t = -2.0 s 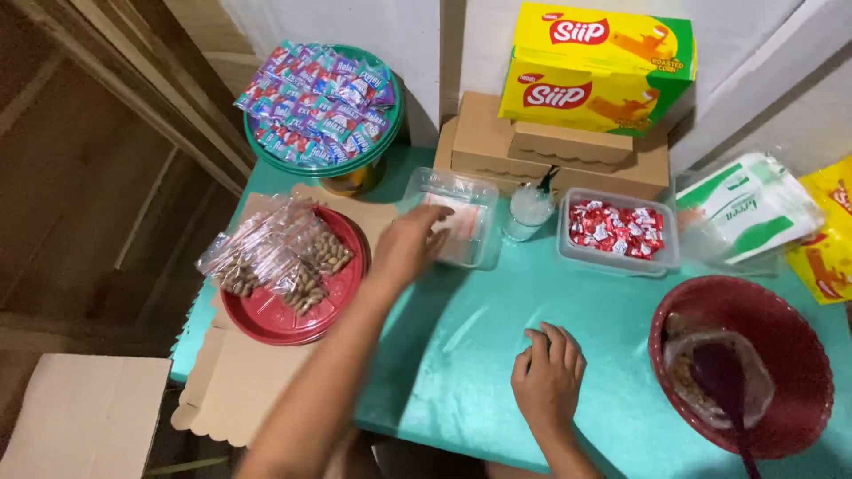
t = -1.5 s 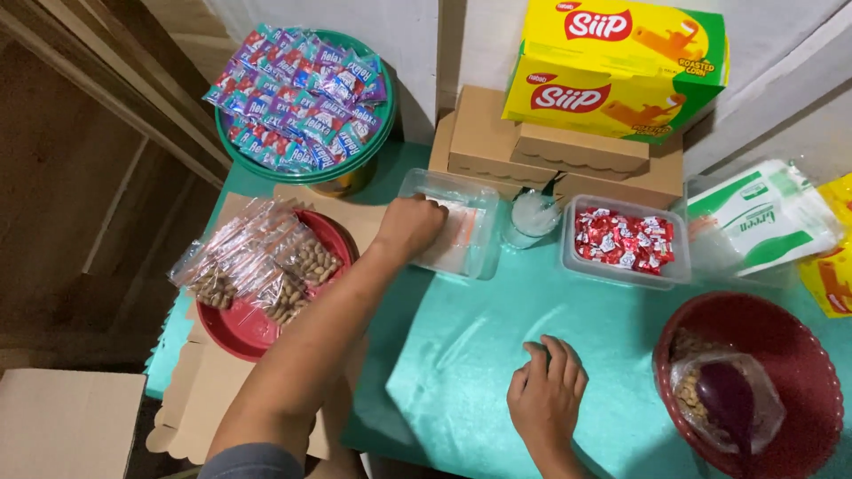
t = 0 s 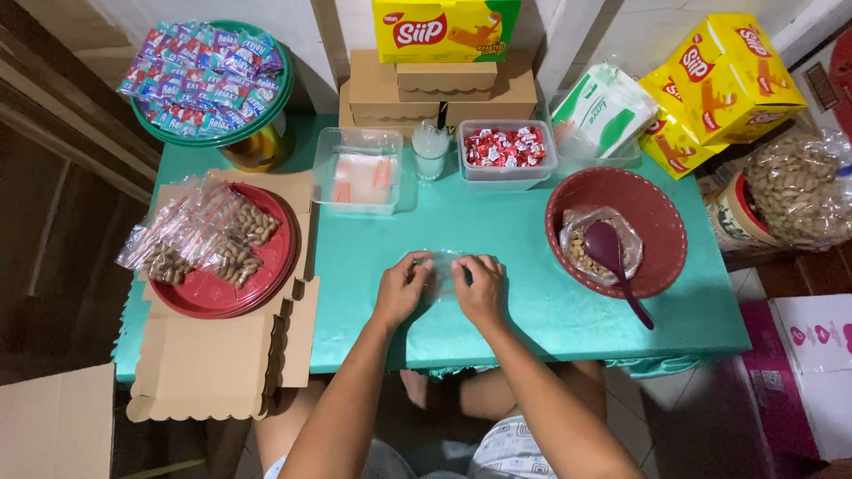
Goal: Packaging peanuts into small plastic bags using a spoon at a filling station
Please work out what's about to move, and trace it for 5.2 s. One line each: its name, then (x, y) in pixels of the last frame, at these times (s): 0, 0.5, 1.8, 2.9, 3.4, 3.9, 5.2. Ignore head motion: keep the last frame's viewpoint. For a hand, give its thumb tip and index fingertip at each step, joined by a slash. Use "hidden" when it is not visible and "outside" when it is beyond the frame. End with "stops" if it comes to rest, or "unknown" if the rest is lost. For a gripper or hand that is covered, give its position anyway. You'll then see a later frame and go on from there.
left hand: (425, 266)/(433, 261) (429, 268)/(433, 262) (433, 269)/(436, 276) (443, 278)/(439, 280) (434, 275)/(443, 286) (427, 266)/(436, 264) (444, 271)/(450, 264)
right hand: (455, 262)/(458, 272) (462, 257)/(459, 270) (463, 264)/(455, 273) (440, 296)/(435, 268) (450, 269)/(451, 275) (457, 260)/(455, 273) (461, 259)/(458, 273)

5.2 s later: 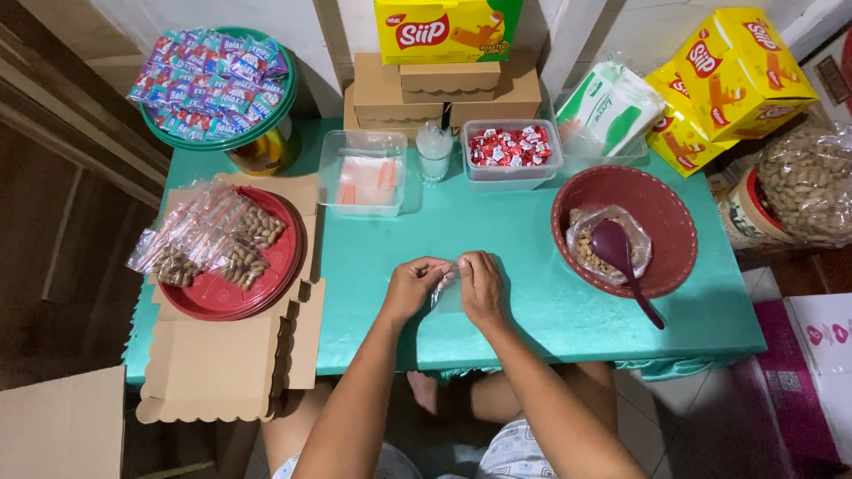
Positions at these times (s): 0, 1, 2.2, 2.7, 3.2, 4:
small clear plastic bag: (446, 289) (446, 289) (444, 291) (456, 279) (455, 264) (457, 259)
left hand: (448, 270)/(454, 264) (451, 271)/(453, 266) (454, 279)/(444, 277) (447, 273)/(449, 269) (441, 279)/(438, 282) (447, 274)/(448, 275)
right hand: (465, 258)/(461, 272) (463, 259)/(460, 274) (458, 263)/(463, 280) (473, 259)/(470, 259) (455, 269)/(462, 262) (452, 269)/(453, 268)

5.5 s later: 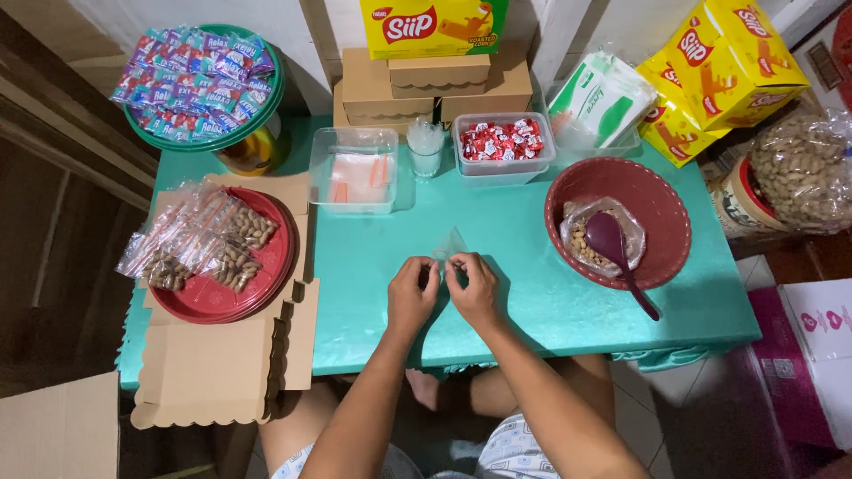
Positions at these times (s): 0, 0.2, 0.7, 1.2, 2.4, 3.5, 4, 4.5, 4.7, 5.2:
small clear plastic bag: (450, 249) (450, 247) (450, 248) (450, 258) (443, 263) stops
left hand: (436, 266)/(436, 269) (437, 268)/(437, 271) (451, 274)/(448, 267) (424, 257)/(430, 262) (422, 261)/(421, 262) (457, 283)/(447, 255) (453, 283)/(444, 253) (448, 279)/(438, 251) (451, 280)/(438, 251) (449, 278)/(431, 253)
right hand: (448, 264)/(452, 264) (456, 263)/(453, 272) (464, 259)/(456, 254) (466, 266)/(462, 261) (457, 263)/(456, 251) (455, 270)/(454, 258) (456, 264)/(460, 253) (456, 263)/(454, 267) (461, 256)/(458, 260) (563, 234)/(564, 230)

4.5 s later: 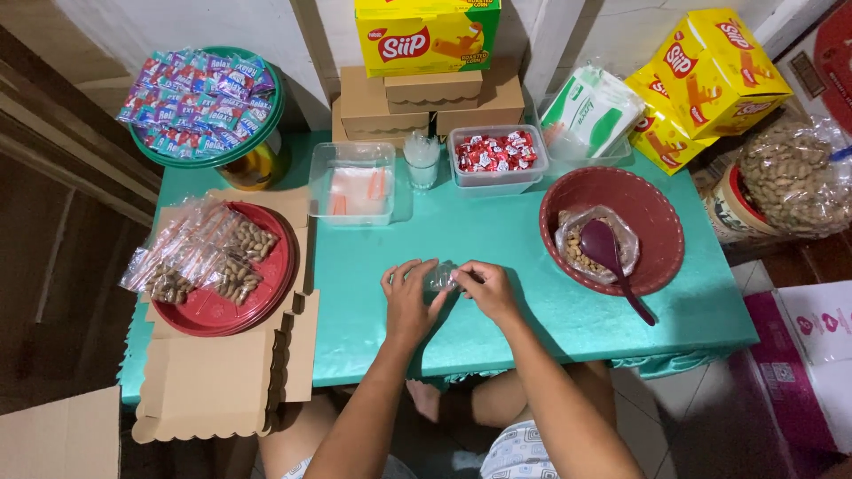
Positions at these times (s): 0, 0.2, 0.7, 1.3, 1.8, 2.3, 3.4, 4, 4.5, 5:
purple plastic spoon: (610, 259) (610, 259) (610, 259) (610, 254) (615, 250) (614, 255) (606, 252) (625, 241) (614, 255) (620, 254)
left hand: (446, 291)/(436, 263) (449, 292)/(436, 264) (447, 290)/(429, 265) (445, 290)/(426, 263) (447, 290)/(428, 262) (446, 290)/(428, 263) (436, 282)/(420, 256) stops
right hand: (454, 275)/(452, 279) (458, 268)/(456, 272) (557, 245)/(558, 241) (619, 276)/(621, 262) (624, 268)/(627, 254) (627, 271)/(624, 260) (620, 268)/(615, 260) (629, 270)/(632, 248) (627, 272)/(625, 260) (635, 271)/(632, 262)

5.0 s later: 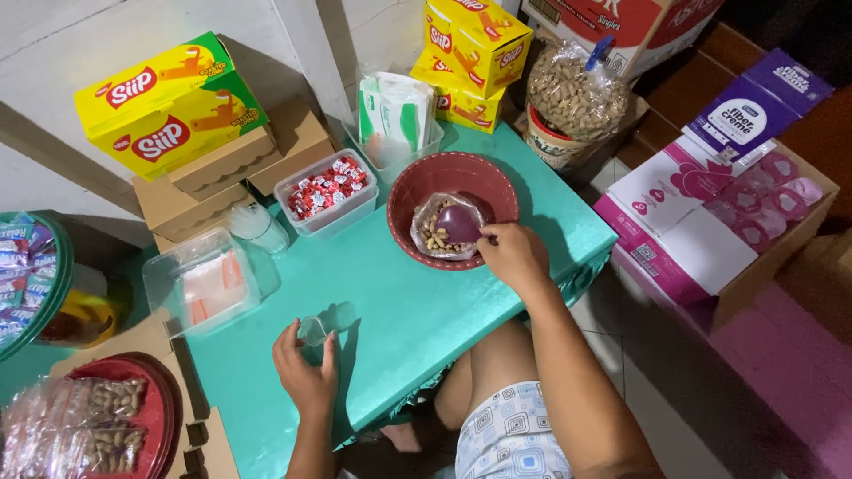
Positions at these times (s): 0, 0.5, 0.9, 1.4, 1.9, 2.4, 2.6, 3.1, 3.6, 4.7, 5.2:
small clear plastic bag: (325, 323) (326, 330) (322, 331) (318, 340) (319, 330) stops
purple plastic spoon: (467, 228) (434, 235) (331, 303) (312, 335) (335, 301) (476, 224) (471, 228) (459, 230) (450, 234) (464, 238) (463, 238)
right hand: (481, 238)/(481, 229) (456, 249)/(447, 233) (360, 311)/(348, 300) (341, 341)/(329, 329) (361, 313)/(350, 297) (493, 242)/(493, 225) (488, 246)/(487, 230) (487, 245)/(470, 227) (477, 245)/(460, 231) (485, 246)/(475, 231) (488, 243)/(478, 235)

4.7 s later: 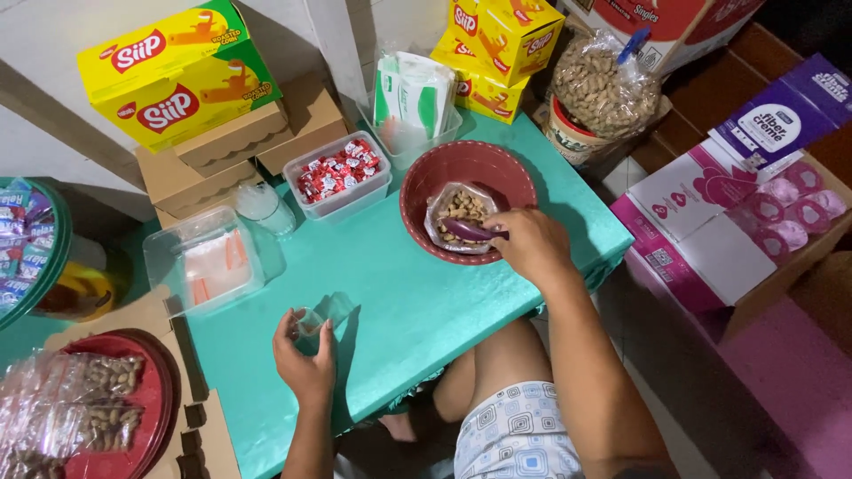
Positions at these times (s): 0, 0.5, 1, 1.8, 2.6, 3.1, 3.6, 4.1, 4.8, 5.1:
purple plastic spoon: (474, 232) (473, 231) (476, 230) (482, 228) (483, 228) (478, 226) (364, 273) (319, 310) (437, 220) (495, 214)
right hand: (495, 241)/(486, 225) (498, 238)/(488, 229) (499, 240)/(489, 232) (502, 241)/(500, 228) (503, 244)/(502, 232) (497, 238)/(497, 229) (393, 280)/(385, 269) (348, 314)/(338, 308) (461, 234)/(460, 222) (516, 229)/(515, 220)

